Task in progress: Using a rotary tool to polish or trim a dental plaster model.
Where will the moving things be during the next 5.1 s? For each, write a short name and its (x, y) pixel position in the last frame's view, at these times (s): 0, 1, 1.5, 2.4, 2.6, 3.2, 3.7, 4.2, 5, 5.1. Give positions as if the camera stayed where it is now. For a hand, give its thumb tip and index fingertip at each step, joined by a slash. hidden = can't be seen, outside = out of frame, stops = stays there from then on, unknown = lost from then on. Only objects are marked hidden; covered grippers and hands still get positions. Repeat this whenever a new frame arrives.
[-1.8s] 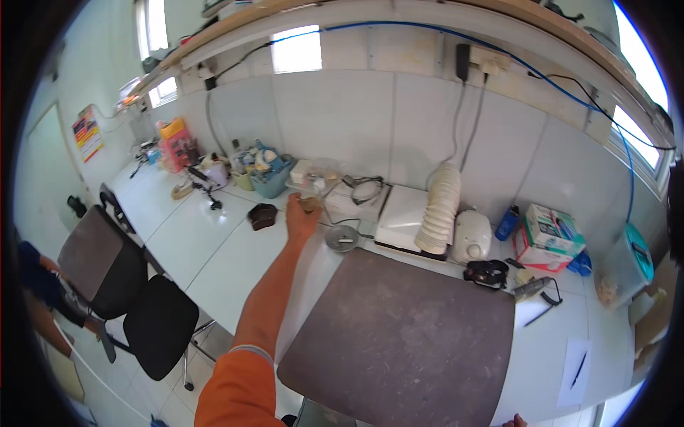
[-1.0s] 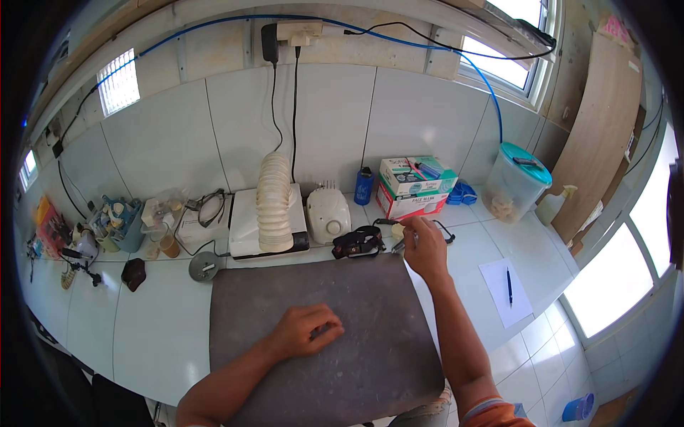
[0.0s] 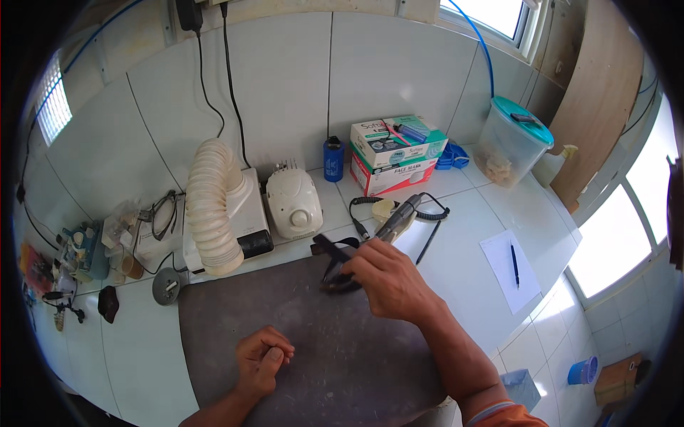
black lanyard with keys: (340, 265) (335, 292) stops
dark rotary tool handpiece: (399, 218) (402, 215) (455, 210) (457, 227) stops
black plug of coiled cord: (361, 230) (361, 230) (361, 230) (340, 211) (338, 196) (334, 194) (333, 195) stops
left hand: (277, 348)/(288, 350) (302, 346)/(306, 346) (331, 283)/(330, 272) (314, 234)/(305, 209) (309, 233)/(296, 199) (303, 228)/(286, 191) stops
right hand: (366, 281)/(349, 271) (409, 219)/(402, 203) (452, 221)/(456, 201) (352, 219)/(347, 213) (336, 203)/(334, 194) (324, 203)/(322, 194) (328, 202)/(324, 198) (328, 204)/(324, 199) stops

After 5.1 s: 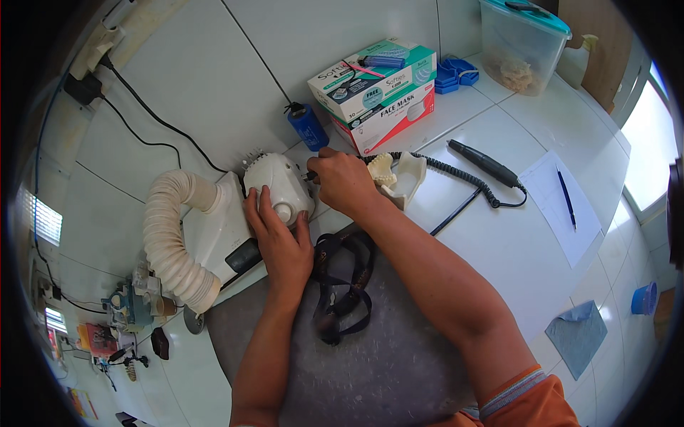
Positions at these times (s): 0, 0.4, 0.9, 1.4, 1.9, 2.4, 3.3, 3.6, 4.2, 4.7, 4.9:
dark rotary tool handpiece: (484, 163) (484, 163) (484, 163) (484, 163) (484, 163) (484, 163) (484, 163) (484, 163) (484, 163) (475, 152) (474, 148)
right hand: (323, 181)/(317, 174) (324, 178)/(311, 170) (321, 181)/(308, 171) (332, 184)/(325, 175) (329, 184)/(323, 169) (330, 171)/(318, 164) (328, 186)/(325, 183) (327, 188)/(324, 184) (372, 163)/(364, 152) (481, 162)/(484, 146) (481, 159)/(485, 147)

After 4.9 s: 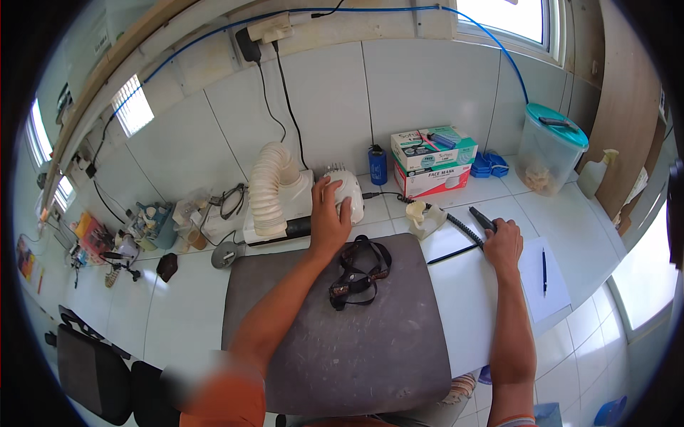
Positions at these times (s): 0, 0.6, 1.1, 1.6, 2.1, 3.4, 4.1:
dark rotary tool handpiece: (485, 222) (480, 206) (422, 251) (427, 252) (426, 253) (429, 262) (425, 259)
left hand: (347, 199)/(339, 181) (339, 152)/(336, 149) (376, 234)/(380, 239) (380, 236)/(383, 239) (381, 236)/(384, 239) (394, 244)/(397, 247) (392, 245)/(396, 248)
right hand: (489, 233)/(494, 225) (479, 218)/(488, 196) (427, 259)/(427, 242) (432, 260)/(432, 248) (431, 260)/(432, 249) (422, 271)/(438, 254) (424, 265)/(433, 260)

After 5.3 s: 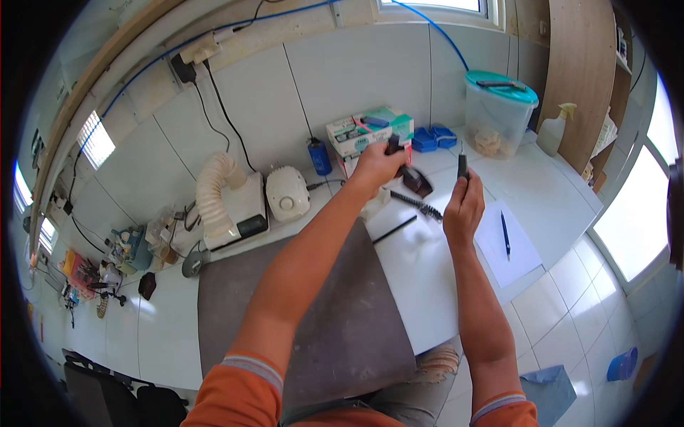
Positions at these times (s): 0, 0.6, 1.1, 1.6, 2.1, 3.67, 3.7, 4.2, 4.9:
dark rotary tool handpiece: (463, 171) (448, 179) (451, 176) (453, 173) (450, 173) (417, 226) (407, 232) (334, 275) (338, 280)
small metal bur bit: (463, 148) hidden hidden (460, 149) (449, 148) hidden hidden (303, 284) (312, 290)
left hand: (410, 153)/(403, 156) (269, 239)/(278, 222) (191, 265)/(202, 256) (224, 268)/(233, 266) (308, 261)/(312, 250) (296, 215)/(290, 201) (295, 215)/(289, 201) (297, 216)/(289, 200) (301, 214)/(280, 183)
right hand: (463, 177)/(464, 166) (448, 162)/(451, 161) (443, 160)/(449, 158) (444, 170)/(446, 169) (441, 179)/(450, 166) (401, 220)/(412, 210) (395, 227)/(398, 218) (351, 276)/(331, 269) (348, 288)/(335, 281)

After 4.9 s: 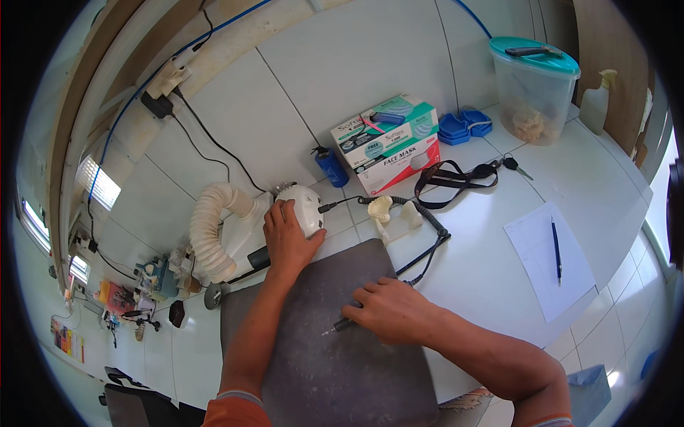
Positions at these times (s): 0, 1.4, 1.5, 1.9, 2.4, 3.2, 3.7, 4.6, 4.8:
dark rotary tool handpiece: (358, 316) (382, 302) (382, 302) (382, 302) (382, 302) (382, 302) (386, 304) (396, 287) (394, 290)
small metal bur bit: (326, 333) (341, 336) (341, 336) (341, 336) (341, 336) (341, 336) (355, 330) (358, 302) (356, 307)
left hand: (320, 232)/(292, 202) (318, 232)/(290, 198) (316, 233)/(288, 198) (308, 235)/(283, 198) (308, 235)/(283, 199) (325, 225)/(293, 199) (297, 305)/(297, 281) (310, 316)/(314, 301) (312, 316)/(316, 302)
right hand: (372, 320)/(357, 312) (354, 185)/(349, 179) (370, 169)/(364, 160) (438, 101)/(436, 92) (412, 90)/(410, 83) (360, 172)/(354, 158) (398, 315)/(380, 296) (405, 300)/(393, 286) (401, 303)/(393, 286)

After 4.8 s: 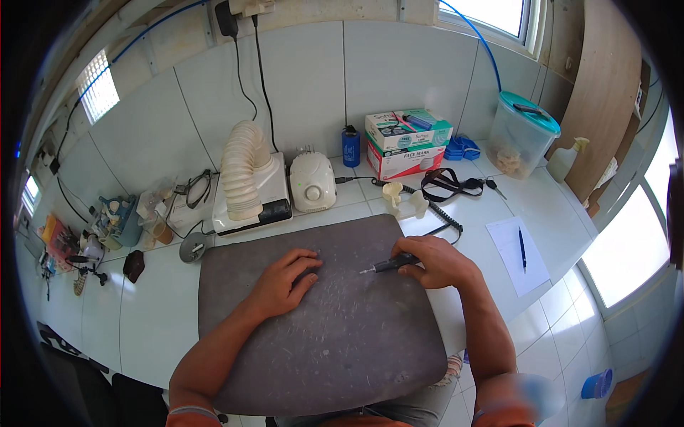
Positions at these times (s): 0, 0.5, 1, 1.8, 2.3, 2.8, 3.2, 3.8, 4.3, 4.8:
dark rotary tool handpiece: (398, 262) (404, 261) (399, 262) (397, 265) (397, 265) (394, 267) (404, 247) (375, 262) (371, 269) (371, 269)
small metal bur bit: (363, 272) (372, 269) (367, 270) (365, 275) (365, 275) (362, 278) (371, 249) (341, 258) (340, 266) (339, 264)
cream dental plaster model: (392, 192) (392, 192) (392, 192) (392, 192) (392, 192) (391, 191) (337, 214) (318, 266) stops
left hand: (315, 279)/(319, 265) (322, 284)/(324, 267) (318, 288)/(322, 269) (315, 289)/(319, 270) (357, 216)/(360, 206) (378, 200)/(385, 191) (338, 228)/(337, 217) (327, 289)/(319, 246) (319, 288)/(321, 247) (315, 283)/(322, 254)
right hand: (402, 274)/(397, 258) (392, 274)/(410, 262) (389, 276)/(405, 262) (386, 280)/(402, 266) (386, 280)/(401, 265) (386, 281)/(400, 268) (390, 258)/(405, 245) (364, 271)/(378, 262) (359, 277)/(380, 271) (358, 275)/(381, 272)

